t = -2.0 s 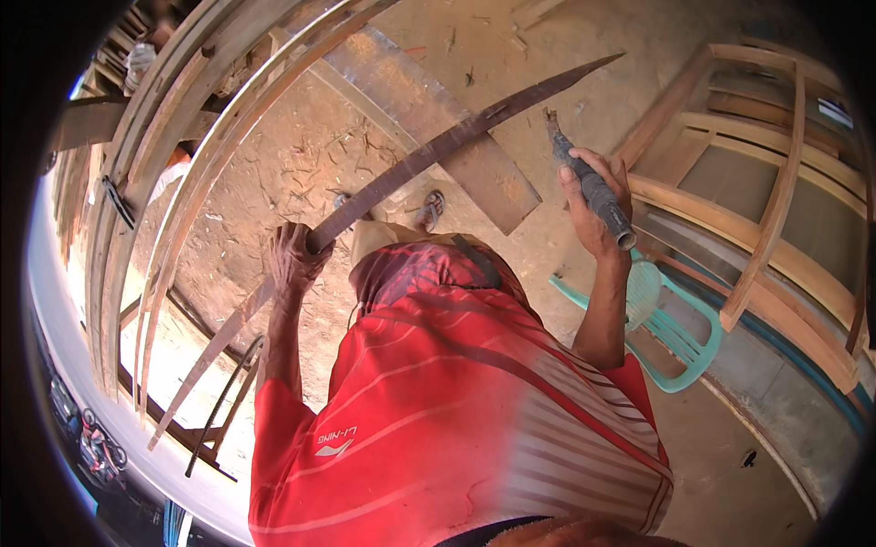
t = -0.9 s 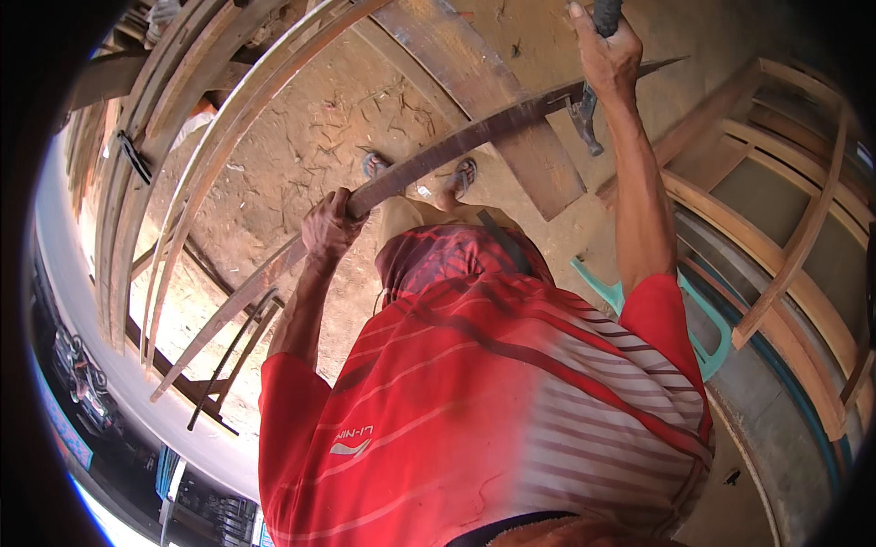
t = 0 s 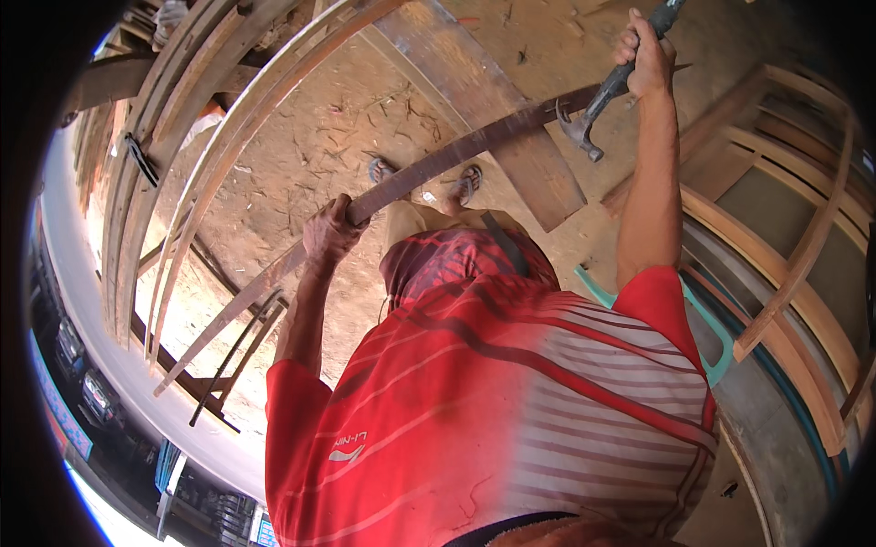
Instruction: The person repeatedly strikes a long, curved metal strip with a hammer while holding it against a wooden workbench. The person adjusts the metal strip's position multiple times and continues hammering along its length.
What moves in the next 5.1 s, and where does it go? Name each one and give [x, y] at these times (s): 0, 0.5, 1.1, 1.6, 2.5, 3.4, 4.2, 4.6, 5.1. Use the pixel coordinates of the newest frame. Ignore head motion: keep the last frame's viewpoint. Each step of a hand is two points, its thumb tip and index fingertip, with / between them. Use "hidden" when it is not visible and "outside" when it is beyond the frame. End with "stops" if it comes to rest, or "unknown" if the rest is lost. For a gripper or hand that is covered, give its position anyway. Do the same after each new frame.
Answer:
claw hammer with dark wrapped handle: [613, 85] [622, 89] [600, 87] [601, 86] [619, 160] [637, 198] [616, 146] [754, 195] [686, 127]
long dark brown strip: [400, 183] [401, 186] [396, 188] [394, 189] [393, 178] [391, 158] [385, 162] [385, 165] [378, 168]
left hand: [365, 216]/[348, 208] [366, 216]/[349, 209] [364, 216]/[346, 210] [374, 213]/[355, 206] [378, 207]/[356, 199] [364, 195]/[342, 190] stops
right hand: [632, 14]/[631, 26] [649, 29]/[654, 45] [620, 15]/[626, 34] [620, 16]/[623, 29] [643, 132]/[634, 139] [616, 240]/[641, 190] [604, 177]/[615, 174] [689, 183]/[688, 173] [631, 165]/[635, 156]

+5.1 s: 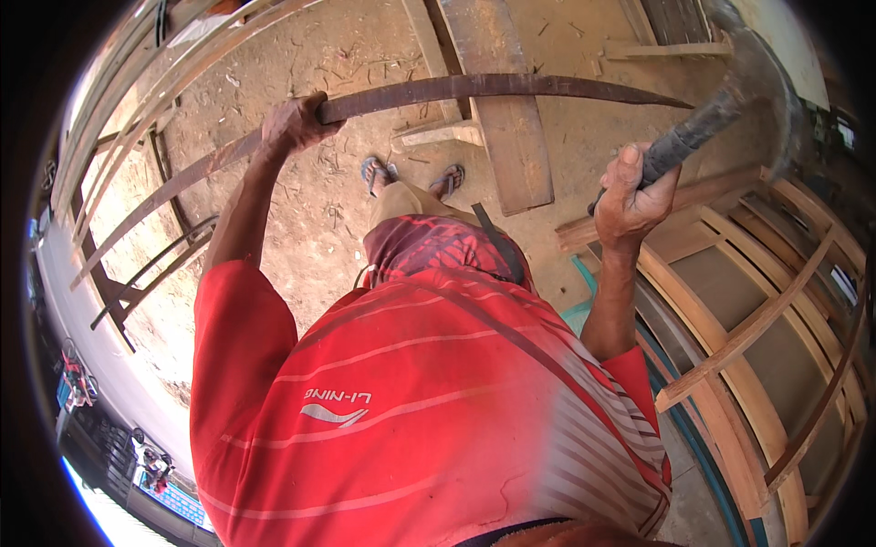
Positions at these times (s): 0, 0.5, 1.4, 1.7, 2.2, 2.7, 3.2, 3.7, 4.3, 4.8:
claw hammer with dark wrapped handle: [684, 137] [587, 168] [506, 199] [516, 193] [502, 195] [513, 198] [519, 174] [480, 160] [531, 181] [512, 85]
long dark brown strip: [364, 101] [349, 105] [227, 158] [179, 169] [324, 119] [330, 109] [325, 121] [326, 123] [341, 152] [350, 146]
left hand: [342, 127]/[325, 113] [345, 120]/[328, 107] [218, 161]/[213, 153] [221, 153]/[219, 143] [292, 140]/[296, 127] [311, 125]/[296, 119] [309, 113]/[295, 126] [313, 141]/[289, 127] [318, 163]/[318, 143] [335, 159]/[331, 143]
right hand: [623, 152]/[626, 152] [560, 179]/[561, 193] [482, 201]/[482, 217] [488, 204]/[483, 219] [479, 200]/[482, 214] [488, 204]/[488, 222] [448, 185]/[465, 191] [460, 174]/[469, 184] [510, 183]/[537, 159] [508, 31]/[513, 48]

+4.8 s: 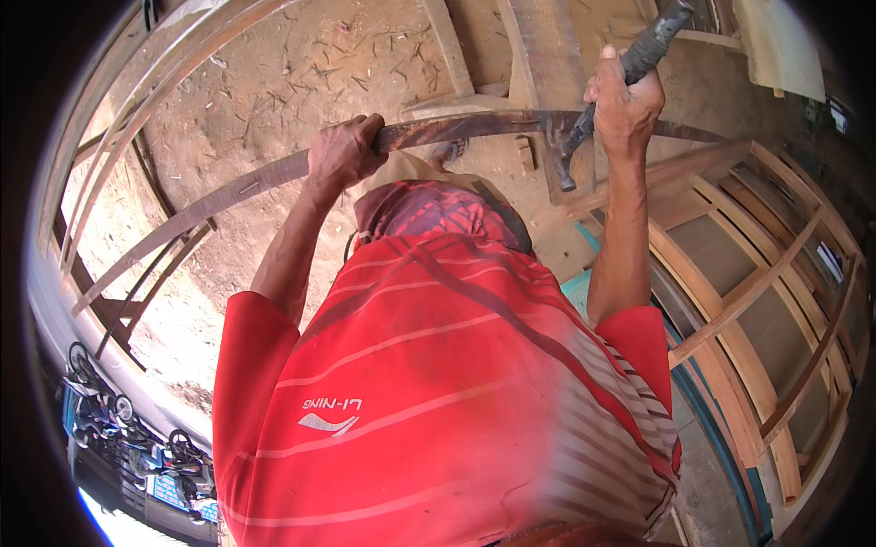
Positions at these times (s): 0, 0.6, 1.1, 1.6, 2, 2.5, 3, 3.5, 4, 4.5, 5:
claw hammer with dark wrapped handle: [602, 107] [584, 64] [596, 126] [578, 87] [537, 71] [592, 113] [595, 122] [590, 113] [525, 134] [551, 122] [562, 114]
left hand: [383, 150]/[377, 132] [388, 149]/[378, 133] [387, 151]/[375, 135] [389, 148]/[377, 130] [388, 149]/[378, 133] [383, 149]/[372, 132] [383, 150]/[368, 134] [385, 148]/[370, 132] [388, 144]/[377, 132] [392, 145]/[373, 131] [474, 129]/[472, 101]
right hand: [606, 55]/[605, 70] [553, 62]/[559, 66] [610, 82]/[606, 94] [595, 19]/[596, 34] [500, 55]/[529, 62] [643, 65]/[627, 74] [657, 83]/[644, 95] [642, 67]/[633, 79] [557, 27]/[559, 41] [547, 46]/[550, 58] [536, 33]/[550, 53]

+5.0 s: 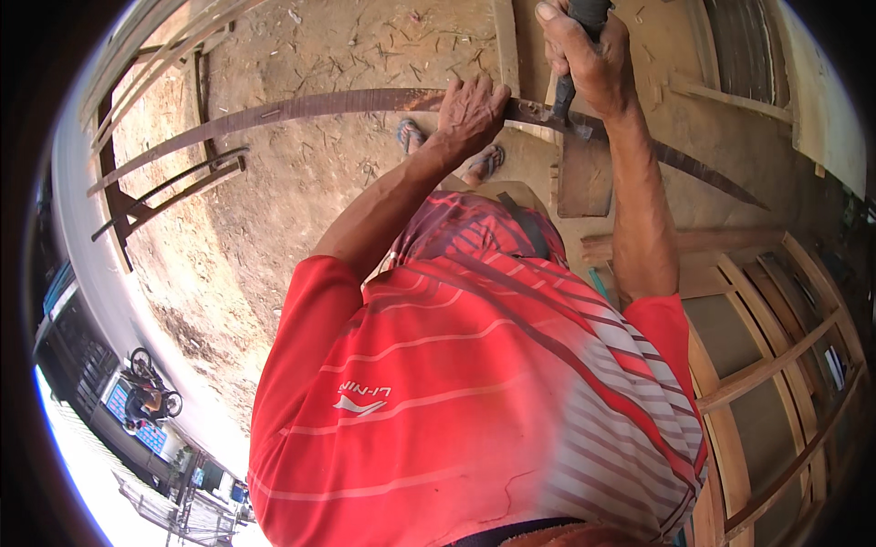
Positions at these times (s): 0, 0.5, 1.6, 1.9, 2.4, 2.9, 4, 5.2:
claw hammer with dark wrapped handle: [565, 85] [570, 29] [582, 49] [575, 54] [652, 67] [587, 164] [525, 200] [585, 203]
long dark brown strip: [418, 100] [411, 91] [414, 94] [412, 94] [420, 106] [427, 102] [441, 94] [443, 92]
left hand: [497, 121]/[501, 93] [505, 114]/[495, 99] [509, 114]/[501, 103] [507, 112]/[498, 103] [512, 118]/[510, 102] [410, 108]/[406, 90] [420, 98]/[417, 86] [427, 99]/[420, 82]
right hand: [545, 2]/[561, 25] outside outside outside [621, 45]/[627, 49] [599, 177]/[588, 153] [515, 196]/[520, 206] [568, 211]/[570, 226]

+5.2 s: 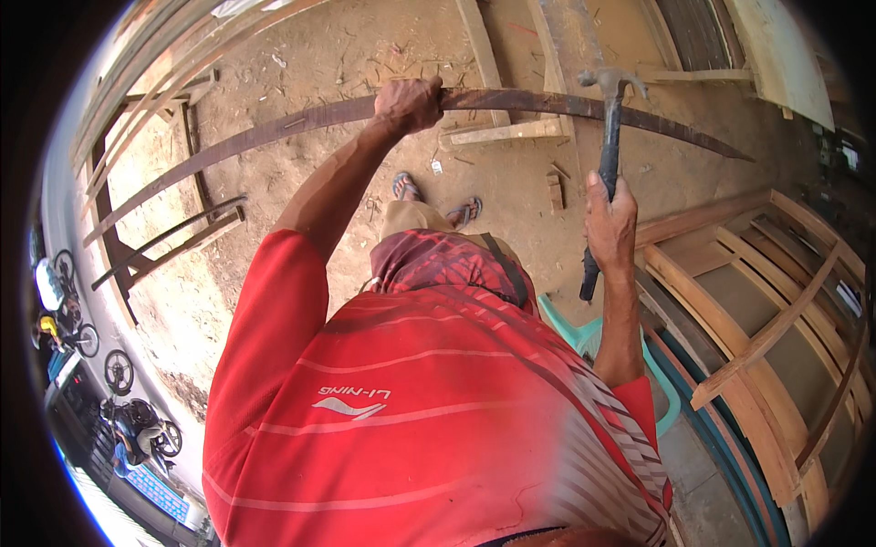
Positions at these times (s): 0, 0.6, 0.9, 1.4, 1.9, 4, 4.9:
claw hammer with dark wrapped handle: [609, 164] [623, 166] [774, 226] [564, 168] [543, 170] [266, 97] [181, 120]
long dark brown strip: [452, 98] [454, 98] [452, 96] [368, 104] [277, 129] [270, 137] [271, 135]
left hand: [438, 106]/[429, 92] [440, 101]/[432, 91] [434, 104]/[429, 93] [437, 100]/[429, 91] [354, 143]/[345, 86] [256, 150]/[248, 140] [253, 145]/[254, 138]
right hand: [598, 172]/[599, 190] [610, 170]/[609, 187] [713, 167]/[701, 165] [546, 185]/[549, 194] [528, 182]/[543, 168] [244, 37]/[263, 48] [163, 96]/[185, 92]

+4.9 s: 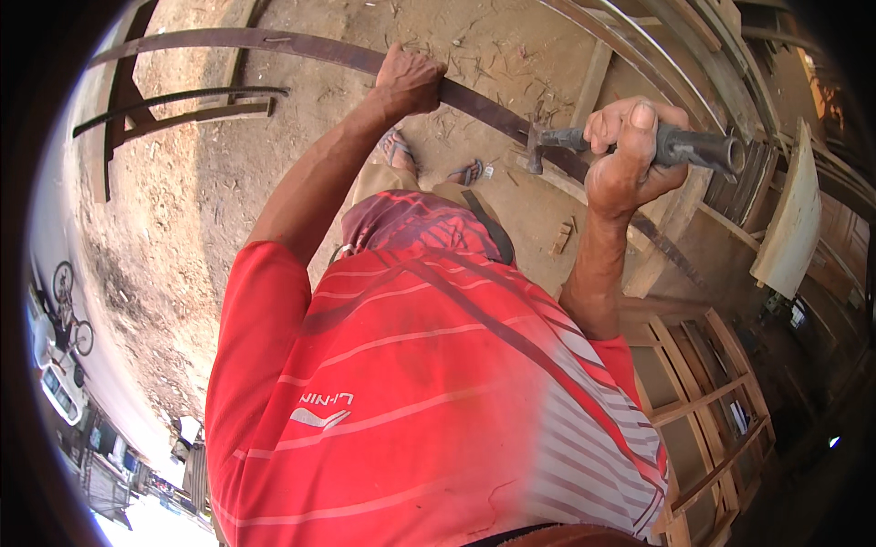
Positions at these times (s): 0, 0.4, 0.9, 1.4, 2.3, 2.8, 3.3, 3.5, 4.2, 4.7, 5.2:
claw hammer with dark wrapped handle: [602, 139] [574, 100] [532, 120] [609, 150] [601, 133] [562, 117] [607, 140] [599, 133] [609, 154] [561, 14] [643, 208]
right hand: [630, 102]/[620, 111] [572, 9]/[575, 27] [490, 106]/[525, 109] [680, 99]/[661, 110] [683, 109]/[664, 117] [617, 42]/[603, 71] [691, 112]/[664, 111] [673, 82]/[652, 94] [694, 145]/[671, 144] [555, 4]/[566, 30] [724, 237]/[691, 203]

